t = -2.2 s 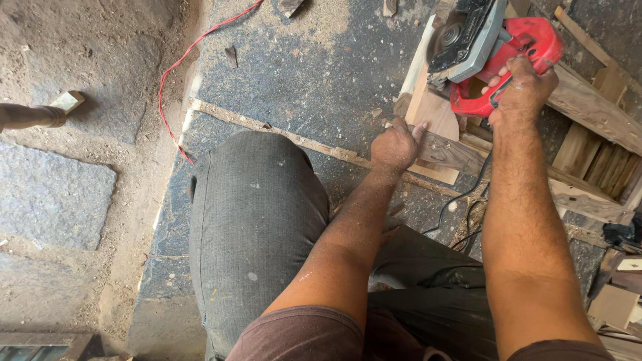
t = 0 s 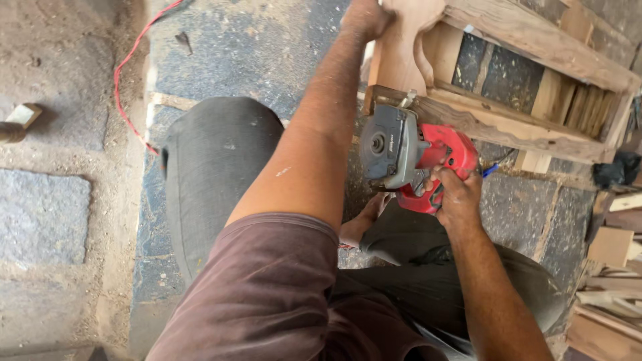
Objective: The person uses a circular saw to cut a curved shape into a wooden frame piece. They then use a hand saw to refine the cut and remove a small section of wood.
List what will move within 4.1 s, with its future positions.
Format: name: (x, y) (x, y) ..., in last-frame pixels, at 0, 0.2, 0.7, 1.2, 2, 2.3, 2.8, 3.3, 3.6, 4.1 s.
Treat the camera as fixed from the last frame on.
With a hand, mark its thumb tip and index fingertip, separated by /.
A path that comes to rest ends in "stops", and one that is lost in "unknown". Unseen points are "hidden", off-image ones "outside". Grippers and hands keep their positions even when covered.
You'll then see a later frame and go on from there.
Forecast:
red and grey circular saw: (413, 155) (416, 153) (411, 148) (409, 151) (411, 146) (414, 145) (416, 142) (415, 138) (415, 134) (409, 133)
wooden frame with curved end panel: (507, 85) (507, 81) (505, 75) (505, 77) (503, 74) (499, 71) (500, 70) (501, 70) (501, 67) (501, 77)
left hand: (400, 6)/outside (401, 16)/(384, 15) (398, 7)/(379, 10) (389, 18)/(378, 23) (385, 26)/(383, 24) (381, 34)/(382, 29) (378, 40)/(383, 32) (375, 41)/(383, 29) (380, 39)/(382, 29) (401, 18)/(382, 27)
right hand: (439, 168)/(440, 162) (440, 162)/(443, 157) (434, 161)/(437, 156) (424, 165)/(428, 158) (427, 164)/(432, 157) (431, 170)/(442, 141) (432, 160)/(437, 150) (431, 156)/(434, 150) (431, 151)/(434, 146) (423, 151)/(427, 146)

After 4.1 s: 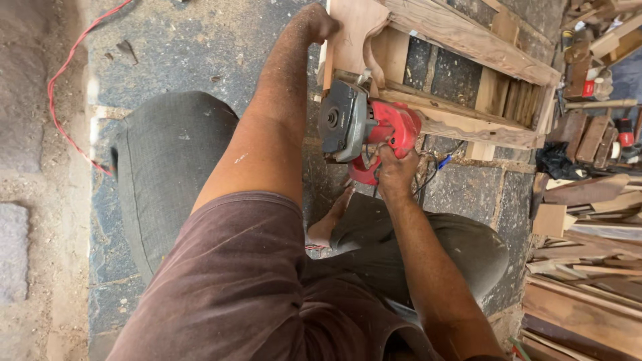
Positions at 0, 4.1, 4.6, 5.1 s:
red and grey circular saw: (367, 128) (377, 110) (375, 89) (488, 153)
right hand: (381, 145)/(385, 139) (395, 116)/(395, 112) (391, 99)/(396, 87) (509, 191)/(508, 191)

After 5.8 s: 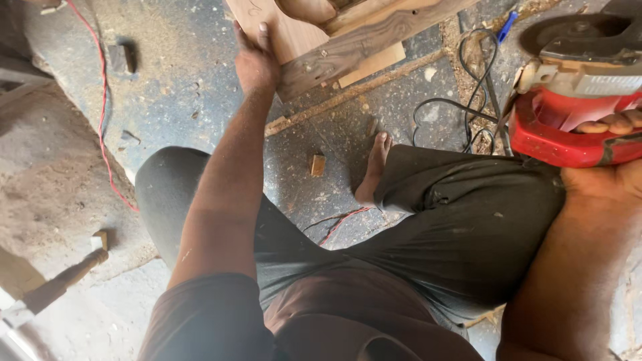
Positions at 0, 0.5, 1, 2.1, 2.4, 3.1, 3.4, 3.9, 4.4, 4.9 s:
red and grey circular saw: (580, 92) (559, 83) (498, 73) (538, 108) (452, 14) outside outside outside outside outside
wooden frame with curved end panel: (351, 25) outside outside outside outside stops
left hand: (266, 24)/(230, 21) outside (198, 15)/(192, 42) (320, 45)/(305, 45) (305, 115)/(297, 122) (262, 171)/(261, 169) (197, 126)/(214, 123) (170, 12)/(184, 27) (190, 44)/(207, 49) (210, 54)/(218, 61)
right hand: (638, 135)/(634, 149) (620, 128)/(620, 138) (550, 102)/(552, 105) (598, 137)/(594, 135) (483, 39)/(491, 51) outside outside outside outside outside

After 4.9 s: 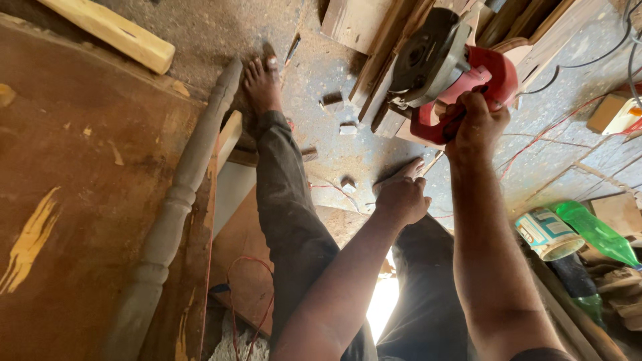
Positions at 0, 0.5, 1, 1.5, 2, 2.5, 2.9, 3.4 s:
red and grey circular saw: (449, 77) (443, 79) (441, 72) (444, 64) (444, 62) (448, 63) (450, 62) (455, 61)
left hand: (427, 200)/(416, 182) (426, 196)/(420, 175) (417, 192)/(417, 180) (423, 196)/(419, 180) (423, 185)/(421, 184) (420, 190)/(419, 187) (421, 187)/(423, 180) (418, 192)/(411, 194)
right hand: (466, 95)/(470, 98) (447, 99)/(451, 103) (448, 99)/(449, 103) (455, 94)/(459, 98) (457, 92)/(461, 93) (455, 92)/(460, 93) (455, 87)/(461, 89) (453, 85)/(462, 84)

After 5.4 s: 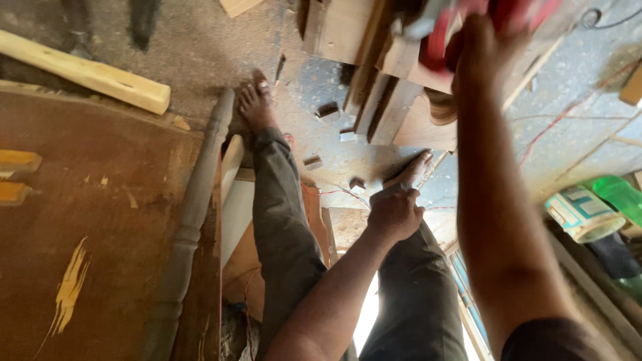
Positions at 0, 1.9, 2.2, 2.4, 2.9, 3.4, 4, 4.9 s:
red and grey circular saw: (471, 22) outside outside outside (456, 26) (476, 47) outside outside
wooden frame with curved end panel: (431, 65) (431, 65) (582, 4) (540, 25) (496, 19) outside stops
left hand: (421, 209)/(414, 196) (399, 65)/(369, 26) (403, 35)/(384, 30) (383, 58)/(364, 52) (364, 110)/(354, 105) (261, 184)/(249, 169) (82, 233)/(90, 205) unknown
right hand: (470, 31)/outside outside outside outside (429, 49)/(438, 40) (474, 64)/(489, 27) outside outside

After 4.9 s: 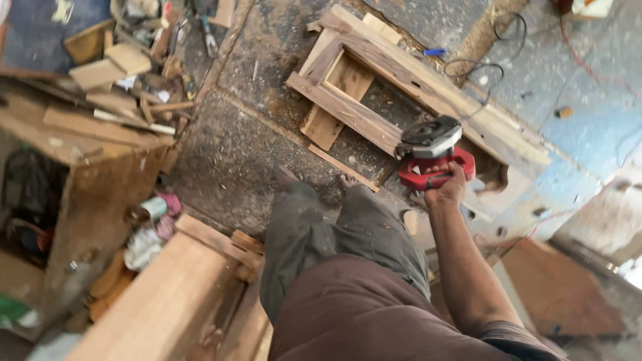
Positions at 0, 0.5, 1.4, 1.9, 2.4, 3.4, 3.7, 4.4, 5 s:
red and grey circular saw: (434, 153) (393, 185) (289, 201) (297, 192) (317, 195) (343, 79) (341, 77) (353, 37) (359, 36)
wooden frame with curved end panel: (391, 105) (391, 105) (355, 85) (336, 74) (342, 84) (400, 102) (406, 112) (397, 100) (385, 100)
left hand: (220, 307)/(214, 301) (229, 126)/(233, 120) unknown
right hand: (452, 162)/(451, 164) (395, 211)/(399, 207) (278, 214)/(282, 215) (286, 205)/(290, 206) (307, 210)/(311, 210) (340, 100)/(352, 93) (340, 97)/(349, 89) (358, 35)/(367, 29) (364, 25)/(371, 24)

